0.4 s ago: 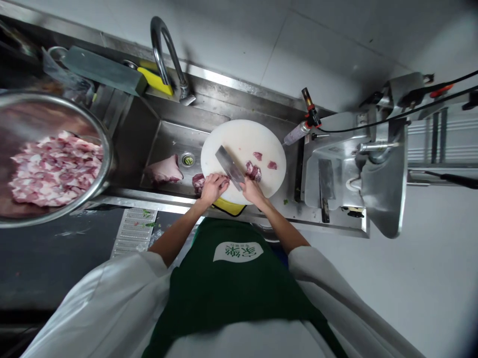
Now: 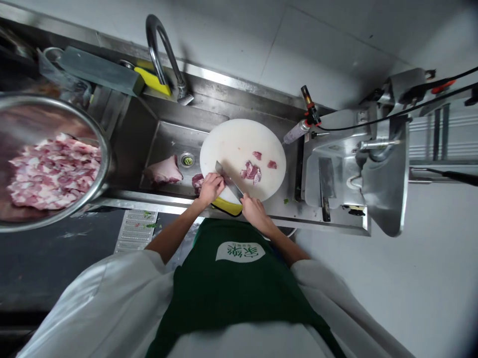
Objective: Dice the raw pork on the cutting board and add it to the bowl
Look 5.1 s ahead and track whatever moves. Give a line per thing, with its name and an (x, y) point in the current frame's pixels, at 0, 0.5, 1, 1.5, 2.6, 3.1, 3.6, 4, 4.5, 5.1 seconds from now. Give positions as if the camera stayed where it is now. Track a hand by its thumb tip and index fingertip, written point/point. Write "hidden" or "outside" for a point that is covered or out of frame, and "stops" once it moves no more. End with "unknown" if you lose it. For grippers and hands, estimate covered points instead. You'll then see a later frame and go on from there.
steel cleaver: (230, 182) (230, 160) (239, 173) (225, 165) (229, 158) (280, 154) (258, 183) (244, 179) (225, 140) (246, 193)
raw pork strip: (220, 182) (223, 186) (229, 180) (230, 181) (230, 179) hidden hidden hidden hidden hidden
raw pork strip: (249, 171) (249, 171) (249, 171) (249, 171) (249, 171) (250, 171) (224, 154) (229, 159) (228, 176) (227, 180)
left hand: (223, 183)/(224, 184) (222, 190)/(225, 185) (221, 185)/(219, 186) (215, 186)/(217, 185) (236, 181)/(237, 183) (249, 172)/(253, 169) (231, 143)/(229, 155) (232, 166)/(231, 156) (207, 184)/(207, 184) (227, 182)/(227, 183)
right hand: (246, 203)/(246, 200) (238, 173)/(239, 172) (251, 193)/(250, 190) (238, 184)/(238, 181) (240, 176)/(240, 175) (279, 171)/(277, 173) (268, 202)/(266, 203) (253, 196)/(253, 196) (241, 173)/(242, 169) (258, 210)/(257, 210)

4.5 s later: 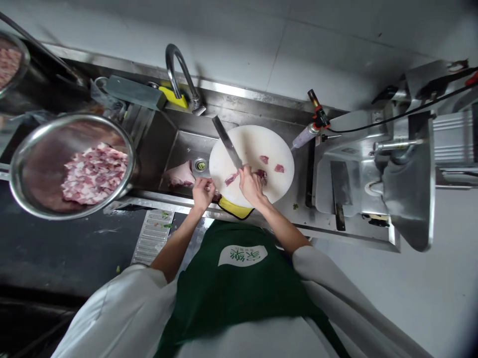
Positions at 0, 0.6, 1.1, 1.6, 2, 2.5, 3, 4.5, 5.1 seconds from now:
steel cleaver: (228, 143) (250, 196) (226, 169) (256, 150) (292, 179) (244, 196) (262, 184) (235, 153) (243, 181)
raw pork strip: (232, 178) (231, 182) (225, 185) (235, 183) hidden hidden hidden hidden hidden
raw pork strip: hidden (251, 176) (251, 176) (251, 176) (252, 174) (229, 151) (218, 177) (229, 184) (229, 184)
left hand: (213, 185)/(213, 186) (232, 184)/(232, 185) (227, 185)/(228, 185) (236, 185)/(238, 183) (251, 172)/(255, 172) (235, 154)/(231, 146) (225, 177)/(219, 171) (217, 185)/(216, 187) (214, 186)/(214, 187)
right hand: (243, 175)/(245, 171) (262, 213)/(261, 213) (234, 188)/(235, 187) (258, 171)/(258, 170) (288, 199)/(286, 200) (258, 211)/(258, 212) (271, 202)/(271, 202) (245, 184)/(246, 183) (255, 203)/(256, 204)

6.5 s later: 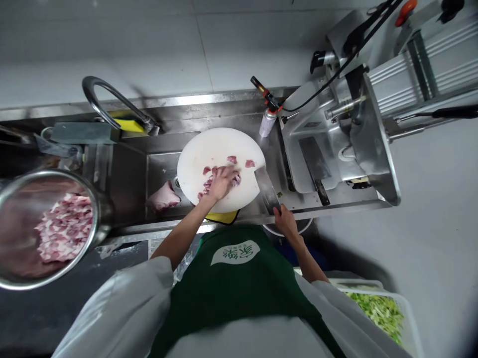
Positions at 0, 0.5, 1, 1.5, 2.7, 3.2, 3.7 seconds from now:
steel cleaver: (267, 190) (267, 187) (237, 189) (241, 198) (260, 173) (257, 172) (252, 163)
marbled raw pork piece: (235, 179) (226, 180) (214, 189) (212, 194) (211, 188) (208, 184) (213, 182)
left hand: (226, 182)/(234, 177) (235, 181)/(233, 181) (224, 194)/(220, 196) (222, 197)/(218, 199) (214, 199)/(212, 199) (228, 167)/(230, 164) (231, 173)/(231, 173)
right hand: (275, 209)/(276, 212) (275, 206)/(276, 208) (254, 209)/(256, 210) (255, 212)/(256, 212) (271, 195)/(273, 197) (266, 191)/(267, 190) (261, 181)/(263, 182)

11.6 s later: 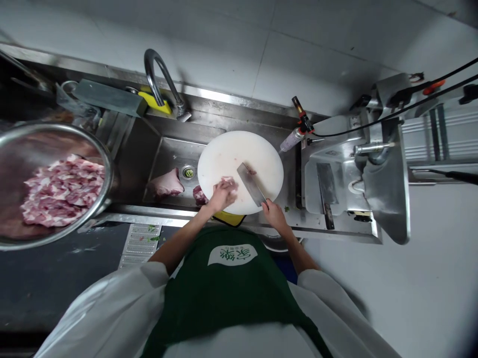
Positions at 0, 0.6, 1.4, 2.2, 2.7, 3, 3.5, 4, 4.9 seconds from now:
steel cleaver: (252, 185) (254, 183) (256, 183) (228, 185) (228, 168) (229, 178) (261, 207) (269, 196) (235, 172)
right hand: (263, 204)/(263, 206) (264, 203)/(263, 204) (265, 203)/(264, 205) (247, 204)/(248, 204) (244, 195)/(246, 196) (245, 197)/(246, 198) (278, 223)/(279, 227) (277, 219)/(277, 225) (248, 189)/(248, 191)

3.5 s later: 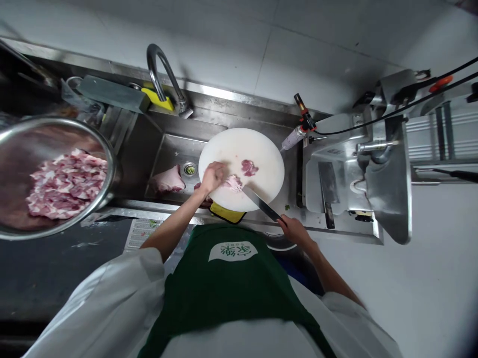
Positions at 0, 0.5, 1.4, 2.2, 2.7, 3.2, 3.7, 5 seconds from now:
steel cleaver: (261, 204) (270, 194) (236, 168) (243, 179) (223, 166) (242, 189) (220, 171) (259, 155)
pale fatty pork piece: (233, 183) (235, 178) (227, 179) (227, 179) (223, 182) (224, 182) (219, 185) (234, 180)
left hand: (222, 173)/(226, 170) (236, 183)/(237, 179) (229, 185)/(230, 182) (228, 183)/(227, 181) (227, 185)/(228, 183) (229, 184)/(230, 182) (221, 187)/(220, 184) (235, 188)/(236, 187)
right hand: (277, 220)/(279, 225) (277, 216)/(277, 222) (248, 186)/(248, 187) (255, 196)/(256, 199) (234, 185)/(235, 186) (257, 207)/(256, 211) (229, 190)/(230, 186) (258, 177)/(256, 182)

